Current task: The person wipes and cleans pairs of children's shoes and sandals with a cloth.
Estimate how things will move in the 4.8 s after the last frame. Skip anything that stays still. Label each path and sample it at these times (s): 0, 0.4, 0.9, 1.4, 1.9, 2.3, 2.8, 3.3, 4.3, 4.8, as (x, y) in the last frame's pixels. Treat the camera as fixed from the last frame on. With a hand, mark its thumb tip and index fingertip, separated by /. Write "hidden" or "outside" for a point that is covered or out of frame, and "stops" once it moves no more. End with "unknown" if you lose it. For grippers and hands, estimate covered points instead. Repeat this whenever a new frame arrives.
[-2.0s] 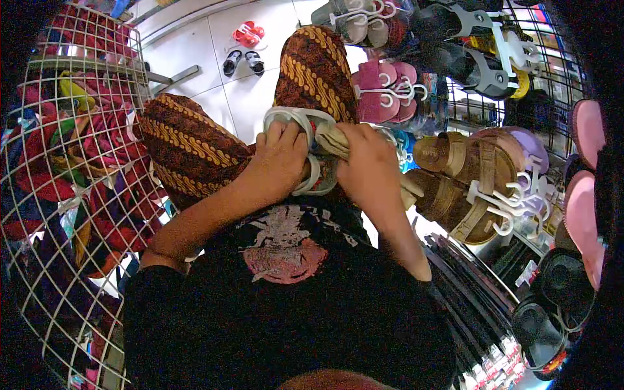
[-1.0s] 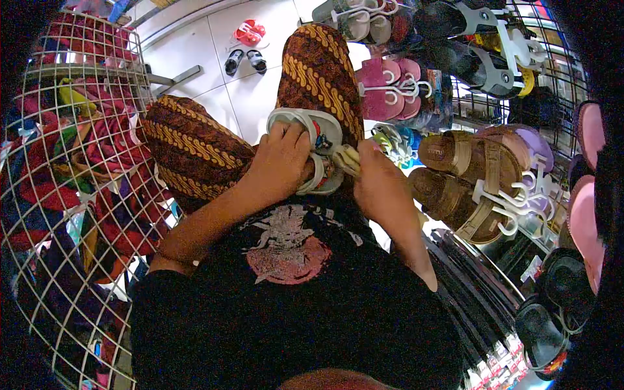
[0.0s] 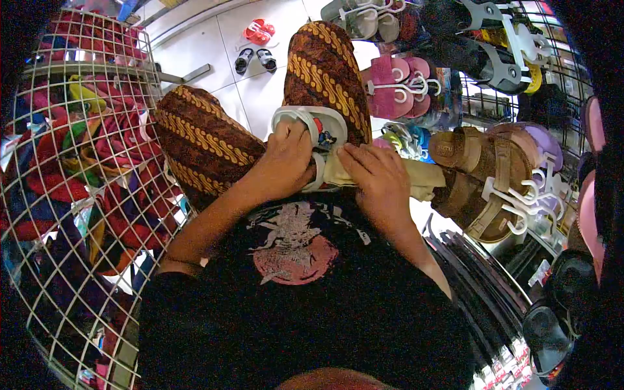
pair of grey children's sandals: (318, 142) (318, 139) (324, 136) (286, 80) (286, 62) (286, 66) (285, 68) (300, 84) (309, 91) (311, 87)
beige cleaning cloth: (343, 170) (338, 167) (360, 141) (358, 121) (355, 126) (353, 122) (356, 122) (353, 115) (351, 101) (310, 114)
left hand: (305, 163)/(303, 135) (306, 161)/(319, 130) (330, 152)/(330, 122) (278, 67)/(285, 64) (279, 48)/(279, 46) (284, 54)/(280, 48) (294, 62)/(284, 51) (307, 72)/(303, 67) (310, 74)/(295, 83) (304, 79)/(294, 80)
right hand: (364, 181)/(344, 151) (352, 178)/(337, 146) (359, 141)/(369, 125) (363, 132)/(380, 112) (348, 137)/(370, 116) (348, 133)/(367, 114) (351, 134)/(369, 115) (352, 122)/(363, 106) (342, 109)/(357, 94) (325, 124)/(327, 102)

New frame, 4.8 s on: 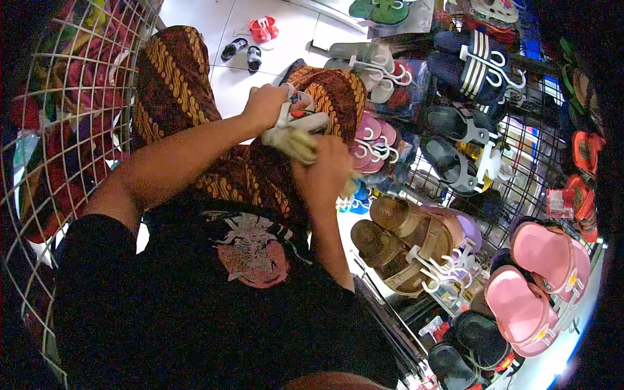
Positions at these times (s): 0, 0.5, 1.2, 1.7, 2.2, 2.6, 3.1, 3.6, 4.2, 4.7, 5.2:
pair of grey children's sandals: (297, 115) (293, 109) (270, 103) (283, 112) (301, 109) (260, 104) (269, 90) (259, 74) (256, 72) (260, 80) (253, 80)
beige cleaning cloth: (293, 144) (335, 130) (319, 160) (319, 162) (327, 150) (345, 144) (340, 140) (270, 129) (268, 119) (329, 91) (296, 99)
left hand: (296, 105)/(286, 101) (306, 101)/(296, 93) (279, 100)/(282, 91) (282, 95)/(286, 101) (314, 96)/(309, 97) (273, 110)/(276, 90) (269, 78)/(287, 76) (271, 83)/(285, 88) (274, 118)/(287, 102) (264, 75)/(284, 82) (257, 81)/(276, 85)
right hand: (302, 158)/(315, 142) (330, 143)/(345, 136) (311, 192)/(345, 170) (325, 200)/(345, 177) (324, 193)/(345, 166) (329, 170)/(366, 157) (320, 160)/(354, 149) (301, 155)/(318, 124) (286, 149)/(303, 118) (317, 126)/(349, 110) (309, 140)/(334, 107)

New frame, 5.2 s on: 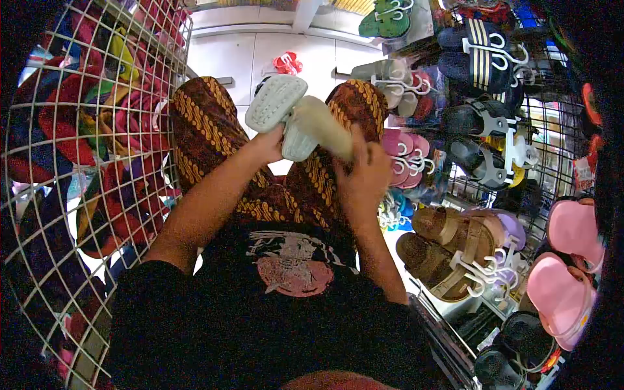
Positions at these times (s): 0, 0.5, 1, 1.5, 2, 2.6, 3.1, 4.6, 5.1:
pair of grey children's sandals: (285, 115) (289, 112) (293, 114) (288, 119) (299, 125) (289, 137) (307, 117) (299, 120) (295, 119)
beige cleaning cloth: (323, 127) (296, 160) (289, 170) (335, 132) (358, 115) (318, 119) (282, 139) (268, 161) (351, 130)
left hand: (288, 116)/(306, 117) (295, 118)/(307, 123) (296, 115)/(310, 120) (302, 138)/(311, 127) (291, 110)/(313, 105) (302, 121)/(318, 109) (301, 130)/(308, 108) (288, 119)/(307, 115) (300, 113)/(317, 118)
right hand: (341, 163)/(356, 128) (329, 185)/(323, 153) (311, 197)/(315, 159) (346, 162)/(363, 139) (351, 154)/(379, 119) (321, 163)/(340, 124) (298, 186)/(309, 142) (307, 194)/(300, 152) (348, 171)/(374, 132)

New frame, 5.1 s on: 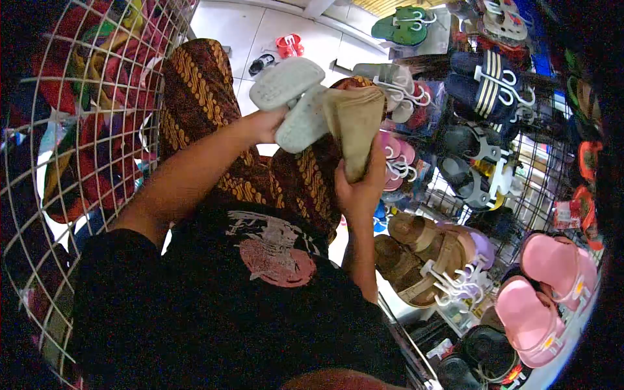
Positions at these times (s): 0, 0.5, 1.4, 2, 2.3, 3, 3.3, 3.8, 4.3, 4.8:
pair of grey children's sandals: (294, 101) (295, 92) (301, 115) (323, 134) (324, 134) (326, 125) (324, 126) (329, 130) (336, 150) (333, 132)
beige cleaning cloth: (354, 125) (291, 144) (357, 135) (380, 150) (380, 152) (352, 183) (348, 184) (357, 179) (370, 191) (403, 176)
left hand: (302, 96)/(316, 105) (303, 98)/(316, 103) (301, 105)/(320, 99) (323, 137)/(324, 114) (319, 141)/(324, 113) (311, 134)/(319, 117) (304, 136)/(319, 117) (311, 139)/(326, 124) (317, 160)/(326, 153) (321, 137)/(327, 113)
right hand: (342, 165)/(377, 132) (320, 192)/(319, 144) (339, 167)/(373, 148) (349, 171)/(379, 163) (350, 169)/(381, 163) (335, 211)/(371, 184) (331, 210)/(362, 186) (339, 205)/(363, 181) (367, 230)/(385, 195) (380, 202)/(398, 188)

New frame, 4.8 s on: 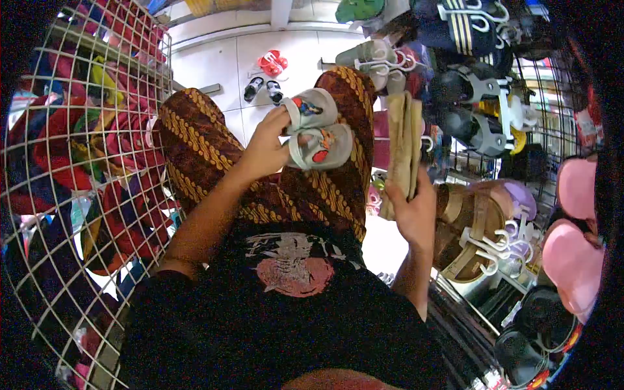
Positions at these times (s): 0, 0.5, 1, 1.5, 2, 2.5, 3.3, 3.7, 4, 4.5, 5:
pair of grey children's sandals: (317, 131) (301, 126) (277, 113) (278, 111) (288, 125) (283, 85) (274, 84) (283, 113) (277, 124) (268, 85) (241, 88)
beige cleaning cloth: (403, 148) (331, 152) (287, 106) (291, 108) (297, 102) (269, 120) (273, 117) (334, 80) (269, 98) (247, 123) (266, 100)
left hand: (307, 139)/(305, 115) (295, 120)/(296, 123) (285, 101)/(289, 95) (283, 108)/(283, 101) (287, 110)/(288, 101) (271, 98)/(279, 85) (275, 117)/(297, 96) (291, 129)/(296, 96) (277, 104)/(286, 85) (249, 80)/(274, 75) (250, 82)/(268, 76)
right hand: (386, 183)/(403, 162) (337, 179)/(350, 148) (308, 135)/(312, 100) (313, 137)/(316, 105) (313, 136)/(321, 101) (306, 139)/(299, 108) (310, 139)/(308, 104) (322, 116)/(355, 88) (287, 136)/(299, 98) (274, 154)/(279, 117) (281, 137)/(290, 103)

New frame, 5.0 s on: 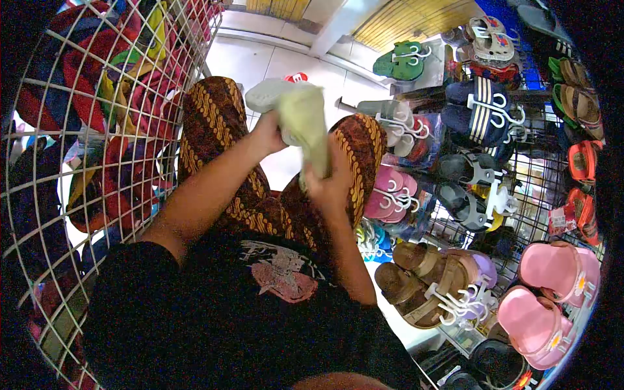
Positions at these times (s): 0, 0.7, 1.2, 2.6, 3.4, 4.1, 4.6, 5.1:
pair of grey children's sandals: (276, 100) (288, 108) (307, 132) hidden (261, 130) stops
beige cleaning cloth: (305, 125) (321, 118) (352, 153) (321, 72) (343, 72) (354, 64) (353, 82) (361, 87)
pair of red children's sandals: (296, 78) (296, 78) (296, 78) (296, 78) (298, 79) (311, 66) (310, 85) (314, 90)
left hand: (290, 99)/(306, 101) (289, 95)/(311, 103) (303, 134)/(299, 133) (287, 111)/(281, 106) (292, 78)/(288, 75) (293, 63)/(287, 61) (291, 59)/(314, 71) (297, 69)/(319, 80)
right hand: (306, 163)/(325, 136) (305, 158)/(322, 136) (344, 173)/(347, 157) (318, 77)/(329, 78) (344, 74)/(347, 79) (354, 72)/(340, 67) (358, 85)/(341, 81) (364, 90)/(347, 85)

